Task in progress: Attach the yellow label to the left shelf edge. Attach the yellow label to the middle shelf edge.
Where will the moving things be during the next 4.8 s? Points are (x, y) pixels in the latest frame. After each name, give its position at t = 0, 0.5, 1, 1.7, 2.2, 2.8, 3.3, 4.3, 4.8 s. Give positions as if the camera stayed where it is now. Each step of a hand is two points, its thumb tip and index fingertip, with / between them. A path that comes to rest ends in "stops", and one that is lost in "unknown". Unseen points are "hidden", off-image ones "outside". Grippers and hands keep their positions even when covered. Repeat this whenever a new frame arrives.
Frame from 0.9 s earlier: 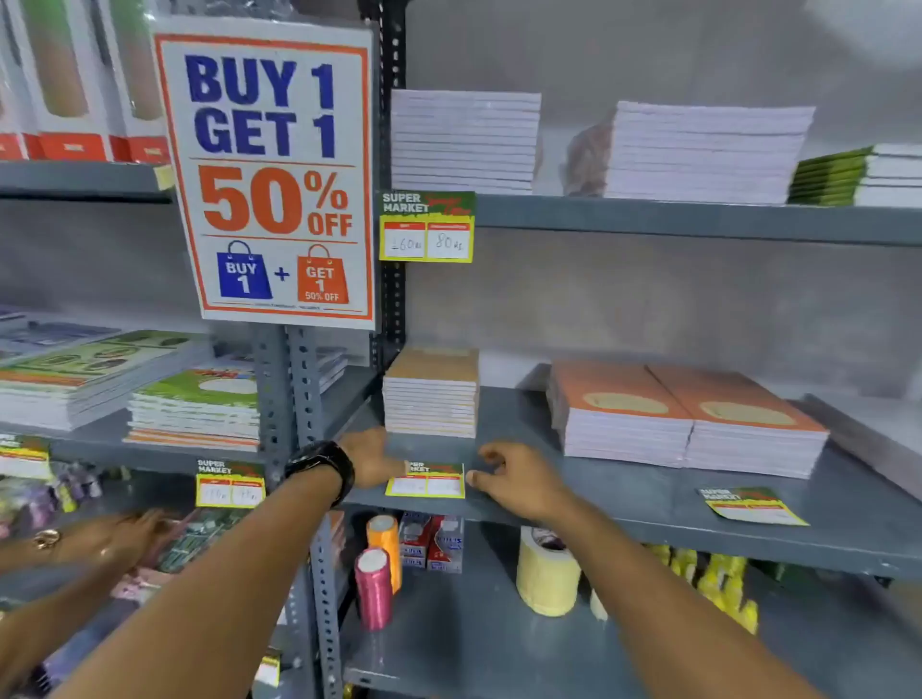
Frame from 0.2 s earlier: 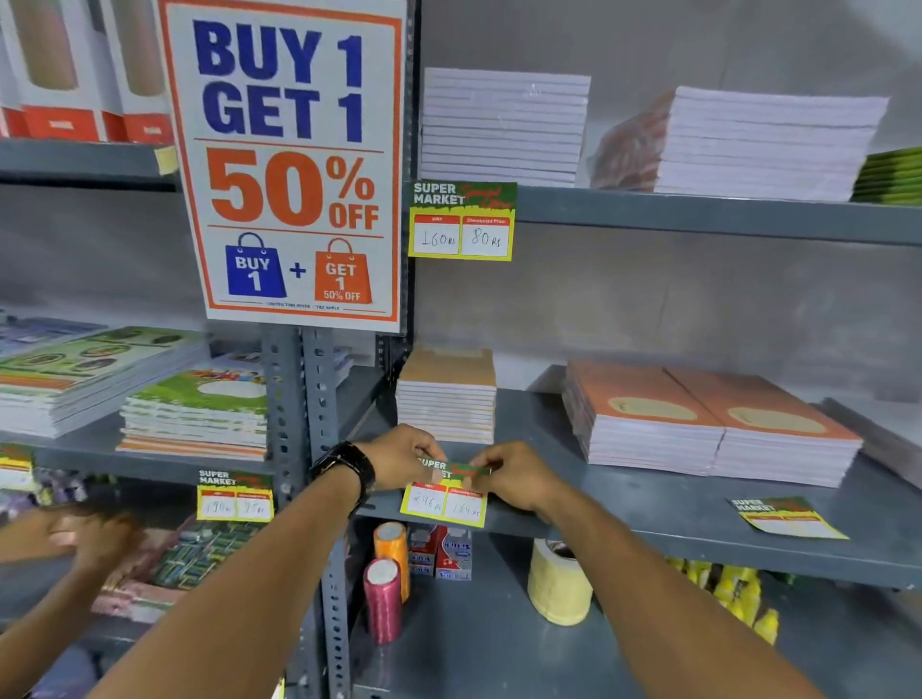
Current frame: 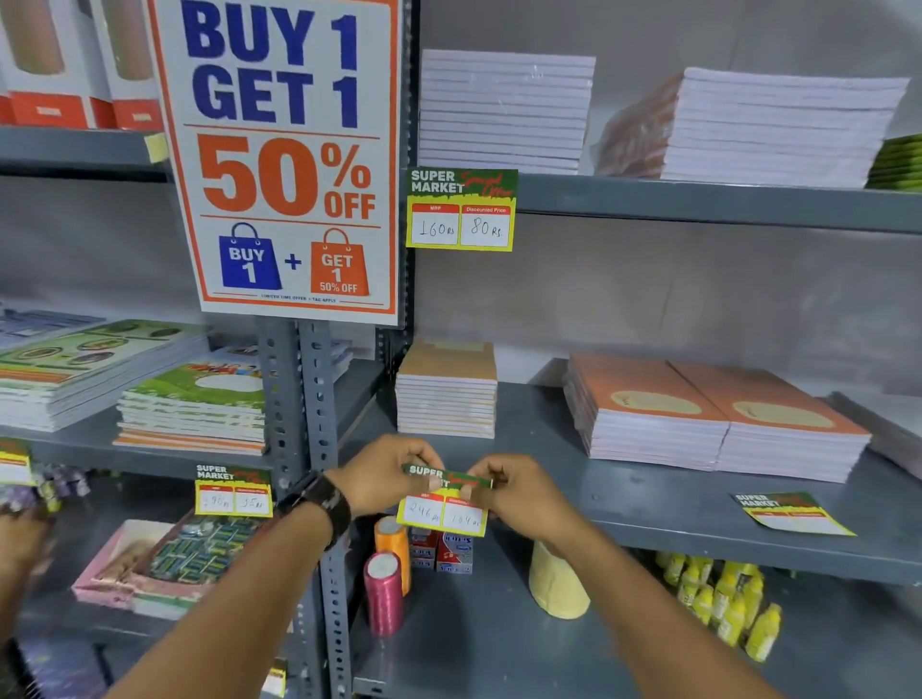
yellow and green price label: (444, 503) (434, 532) (438, 527) (437, 517) (437, 521) (447, 523) stops
yellow and green price label: (792, 513) (792, 513) (792, 513) (792, 513) (792, 513) (792, 513) (802, 514) (776, 571) (777, 569)
left hand: (438, 486)/(438, 479) (425, 513)/(425, 508) (424, 502)/(425, 500) (457, 572)/(448, 510) (476, 582)/(444, 510) (767, 493)/(764, 487) (809, 528)/(756, 487) (757, 560)/(763, 553) (759, 543)/(755, 536)
right hand: (462, 493)/(464, 491) (449, 526)/(453, 525) (452, 513)/(462, 518) (467, 510)/(498, 512) (542, 512)/(564, 533) (820, 496)/(788, 472) (812, 521)/(810, 507) (801, 568)/(805, 570) (807, 562)/(826, 557)

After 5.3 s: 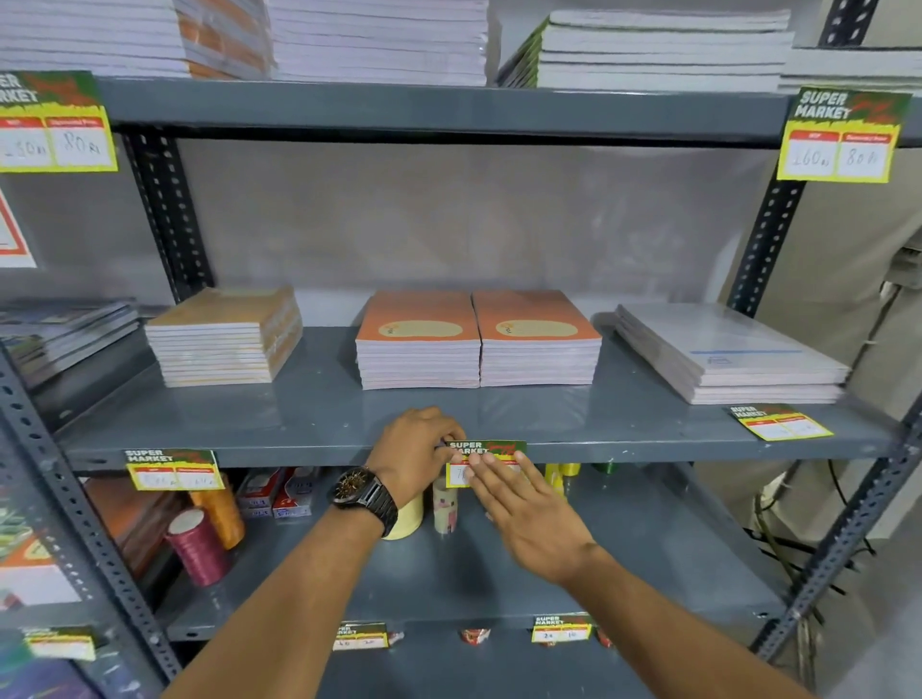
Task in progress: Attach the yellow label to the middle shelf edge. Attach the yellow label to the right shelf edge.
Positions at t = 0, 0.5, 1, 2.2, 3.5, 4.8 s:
yellow and green price label: (484, 464) (486, 463) (512, 467) stops
yellow and green price label: (779, 422) (779, 422) (779, 422) (764, 420) (770, 461) (764, 463)
left hand: (457, 451)/(462, 442) (453, 451)/(460, 437) (538, 442)/(531, 412) (754, 406)/(760, 392) (766, 454)/(772, 448) (765, 448)/(763, 438)
right hand: (500, 516)/(476, 465) (516, 526)/(496, 467) (669, 438)/(665, 407) (798, 417)/(804, 392) (802, 444)/(794, 440) (787, 503)/(774, 456)

